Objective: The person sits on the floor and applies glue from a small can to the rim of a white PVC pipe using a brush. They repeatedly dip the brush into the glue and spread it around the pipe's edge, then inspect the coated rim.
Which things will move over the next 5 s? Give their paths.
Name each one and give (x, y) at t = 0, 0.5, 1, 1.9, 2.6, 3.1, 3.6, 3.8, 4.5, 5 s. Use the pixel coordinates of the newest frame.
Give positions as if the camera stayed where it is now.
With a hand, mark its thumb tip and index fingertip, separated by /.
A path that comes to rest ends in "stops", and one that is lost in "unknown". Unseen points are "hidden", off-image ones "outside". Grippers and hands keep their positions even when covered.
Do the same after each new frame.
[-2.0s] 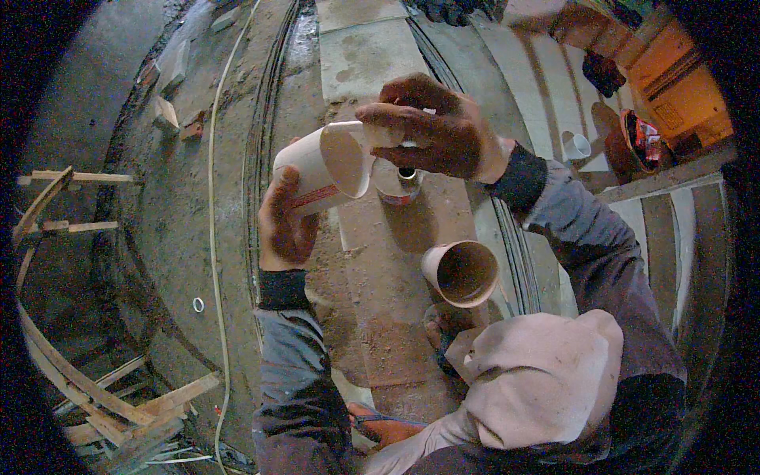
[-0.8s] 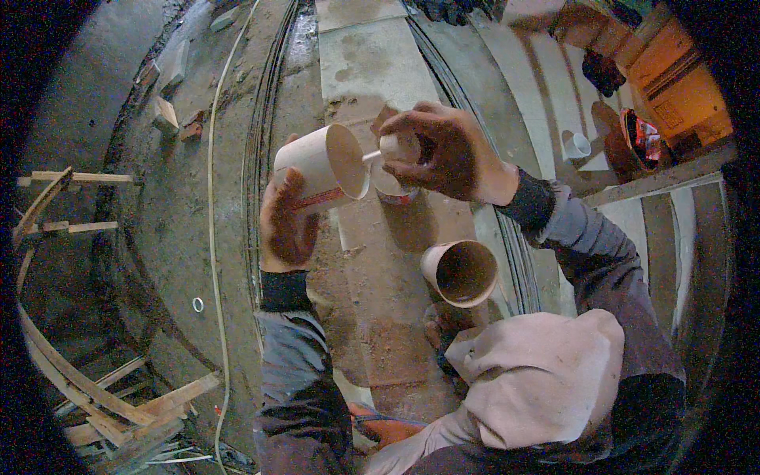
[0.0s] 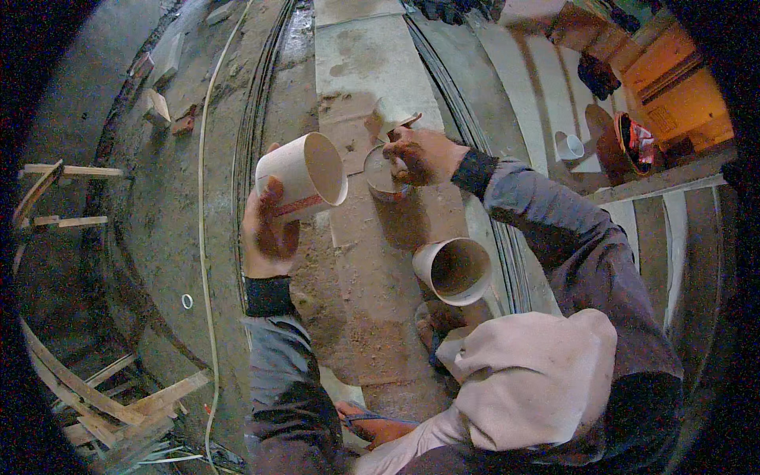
short white PVC pipe piece: (302, 177) (296, 178) (300, 184) (329, 147) (319, 149) (328, 175) (336, 182) (333, 186) (339, 211) (359, 220)
glue brush with white cap handle: (397, 162) (410, 174) (410, 150) (399, 136) (369, 135) (381, 151) (373, 122) (398, 150) (417, 132) (404, 151)
small metal glue can: (386, 176) (397, 170) stops
left hand: (266, 181)/(280, 155) (261, 184)/(276, 156) (271, 193)/(280, 158) (324, 179)/(312, 131) (285, 154)/(297, 132) (282, 147)/(319, 156) (291, 152)/(319, 159) (291, 157)/(321, 165) (300, 199)/(323, 199) (323, 205)/(346, 204)
right hand: (401, 172)/(390, 155) (412, 183)/(405, 162) (408, 167)/(406, 145) (412, 127)/(410, 121) (387, 126)/(372, 113) (389, 165)/(379, 131) (386, 133)/(379, 110) (408, 148)/(401, 122) (445, 125)/(429, 118) (430, 140)/(416, 137)

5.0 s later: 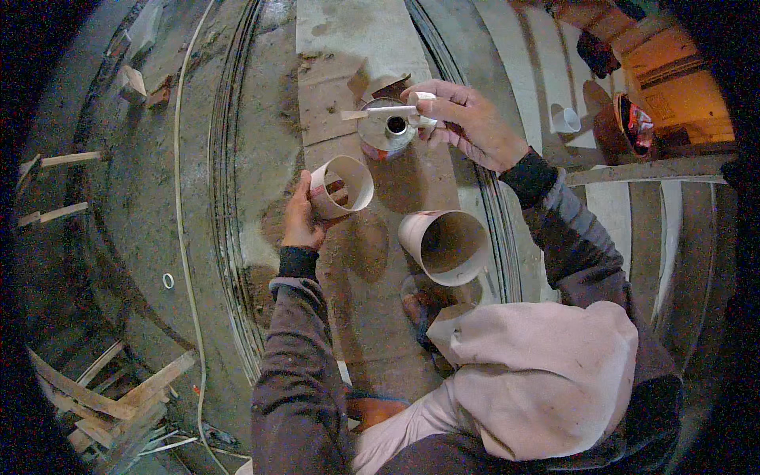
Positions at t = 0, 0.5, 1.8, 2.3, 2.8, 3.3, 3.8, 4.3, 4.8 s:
long white PVC pipe with socket end: (445, 246) (445, 246) (335, 320) (279, 395) (259, 390) (256, 379) (254, 221) (309, 130) (310, 123)
glue brush with white cap handle: (391, 112) (397, 110) (424, 84) (401, 120) (422, 136) (422, 135) (425, 104) (437, 84) (405, 71)
left hand: (301, 172)/(326, 170) (306, 184)/(310, 185) (339, 303)/(357, 286) (295, 399)/(284, 343) (270, 400)/(251, 336) (268, 387)/(245, 320) (279, 231)/(264, 170) (322, 166)/(325, 98) (319, 157)/(319, 97)
right hand: (421, 99)/(404, 97) (429, 100)/(410, 97) (455, 86)/(447, 74) (411, 129)/(392, 106) (419, 148)/(418, 123) (422, 144)/(417, 115) (430, 104)/(434, 90) (459, 79)/(451, 73) (422, 69)/(420, 57)

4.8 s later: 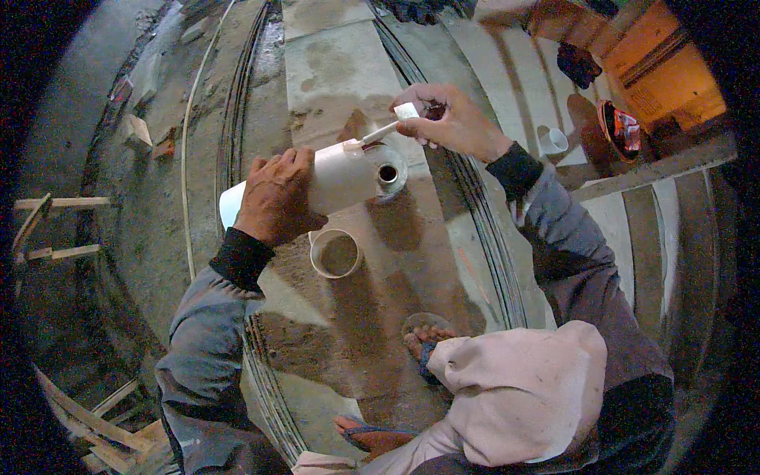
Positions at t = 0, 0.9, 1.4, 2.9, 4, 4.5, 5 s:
long white PVC pipe with socket end: (303, 189) (291, 209) (282, 216) (285, 212) (293, 279) (297, 279) (300, 273)
glue brush with white cap handle: (382, 131) (387, 146) (386, 120) (341, 117) (388, 164) (380, 162) (390, 159)
left hand: (316, 216)/(310, 161) (309, 212)/(305, 187) (302, 227)/(303, 185) (305, 211)/(292, 173) (251, 272)/(292, 269) (260, 271)/(290, 267) (264, 271)/(293, 258)
right hand: (397, 128)/(395, 115) (398, 153)/(397, 122) (412, 123)/(398, 96) (361, 120)/(351, 90) (397, 180)/(380, 158) (384, 183)/(380, 172) (394, 172)/(391, 156)

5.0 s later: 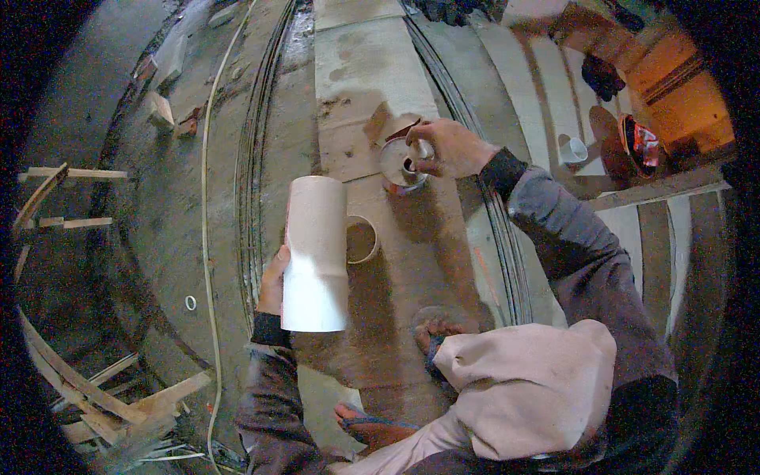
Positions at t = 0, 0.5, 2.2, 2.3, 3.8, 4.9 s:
long white PVC pipe with socket end: (316, 254) (344, 219) (330, 229) (330, 229) (283, 259) (315, 264)
glue brush with white cap handle: (414, 150) (441, 142) (357, 133) (362, 136) (416, 141) (427, 183)
left hand: (280, 249)/(310, 239) (309, 215)/(323, 209) (276, 225)/(341, 203) (275, 227)/(340, 204) (242, 254)/(275, 245) (271, 261)/(302, 253)
right hand: (417, 163)/(415, 147) (453, 130)/(448, 131) (381, 129)/(379, 105) (378, 132)/(378, 108) (421, 146)/(404, 123) (427, 193)/(427, 172)

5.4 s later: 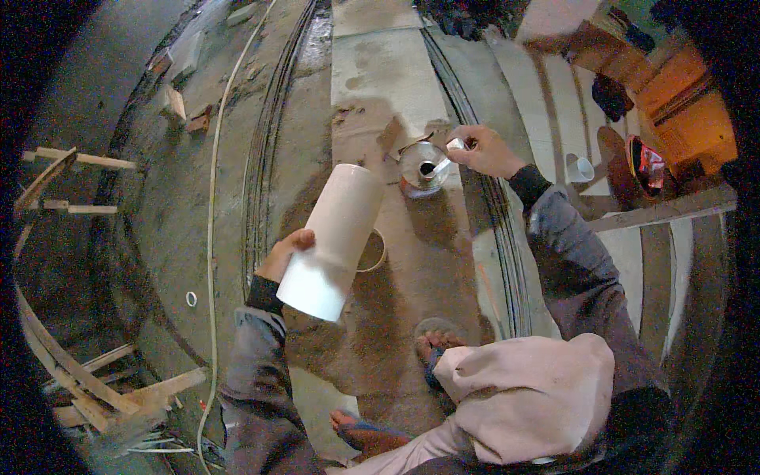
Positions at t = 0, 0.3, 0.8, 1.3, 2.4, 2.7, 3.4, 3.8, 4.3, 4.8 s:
long white PVC pipe with socket end: (334, 242) (359, 213) (352, 224) (324, 216) (331, 241) (331, 242) (334, 254) (335, 259) stops
glue brush with white cap handle: (448, 158) (458, 134) (398, 117) (409, 132) (393, 136) (385, 136) (366, 155) (364, 163) (360, 172) (341, 172)
left hand: (309, 230)/(320, 233) (331, 228)/(338, 203) (330, 213)/(341, 207) (295, 205)/(319, 205) (272, 243)/(330, 222) (277, 249)/(337, 217) (272, 270)/(338, 229) (282, 264)/(344, 228) (298, 267)/(346, 232) (284, 270)/(324, 242)
right hand: (449, 157)/(445, 143) (471, 122)/(461, 123) (403, 110)/(392, 91) (417, 128)/(408, 108) (405, 126)/(393, 111) (399, 131)/(388, 113) (383, 154)/(375, 132) (381, 163)/(374, 144) (379, 172)/(373, 153) (357, 165)/(356, 144)

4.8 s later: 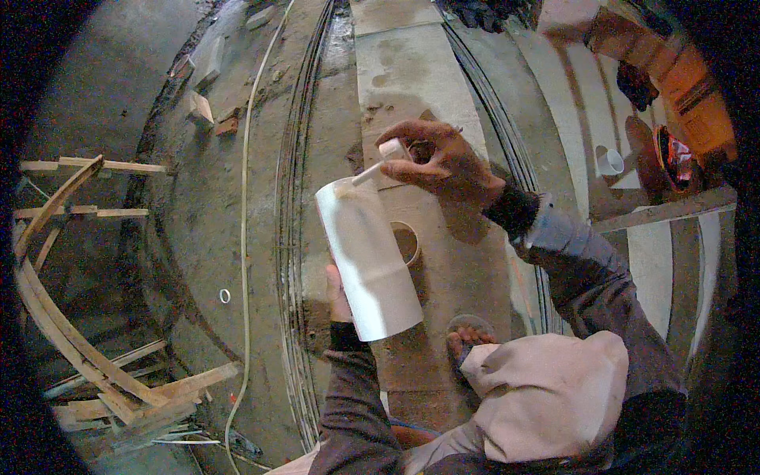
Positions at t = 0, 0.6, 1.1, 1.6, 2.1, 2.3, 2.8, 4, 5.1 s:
long white PVC pipe with socket end: (368, 259) (363, 265) (364, 263) (358, 262) (345, 268) (336, 274) (338, 272) (385, 229) (381, 233)
glue brush with white cap handle: (370, 172) (362, 175) (376, 178) (376, 170) (403, 159) (469, 138) (466, 174) (481, 148) (411, 144)
left hand: (316, 268)/(356, 240) (302, 279)/(368, 240) (313, 267)/(373, 235) (315, 271)/(368, 242) (313, 268)/(358, 247) (311, 269)/(349, 257) (285, 276)/(346, 248) (345, 231)/(365, 222) (330, 238)/(380, 216)
right hand: (386, 166)/(384, 145) (386, 170)/(384, 149) (391, 178)/(389, 156) (398, 167)/(393, 150) (418, 156)/(417, 141) (472, 149)/(463, 122) (468, 183)/(462, 162) (492, 141)/(490, 139) (428, 132)/(421, 125)

